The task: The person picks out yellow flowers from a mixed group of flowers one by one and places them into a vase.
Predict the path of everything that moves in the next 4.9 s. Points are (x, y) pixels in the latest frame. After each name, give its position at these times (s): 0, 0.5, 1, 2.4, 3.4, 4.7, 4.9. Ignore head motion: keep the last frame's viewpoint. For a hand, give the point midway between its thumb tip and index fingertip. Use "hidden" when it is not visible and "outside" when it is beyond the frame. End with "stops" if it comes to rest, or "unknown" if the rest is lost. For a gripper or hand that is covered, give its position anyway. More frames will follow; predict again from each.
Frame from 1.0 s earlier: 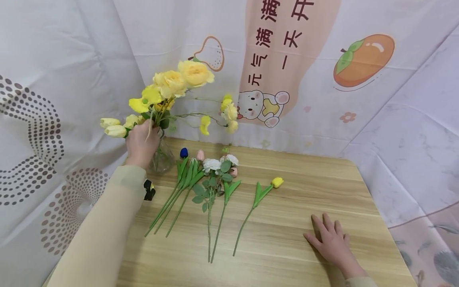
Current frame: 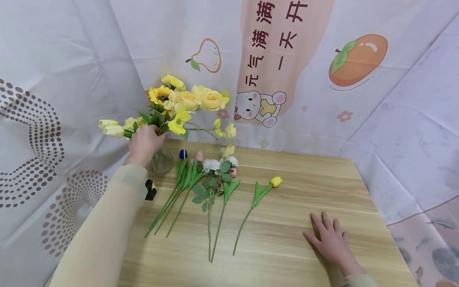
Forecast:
bright yellow tulip: (255, 202) (255, 202) (255, 202) (253, 200) (255, 179) (183, 134) (182, 131)
left hand: (165, 133) (165, 131) (173, 146) (247, 209) (237, 183) (168, 136) (167, 133)

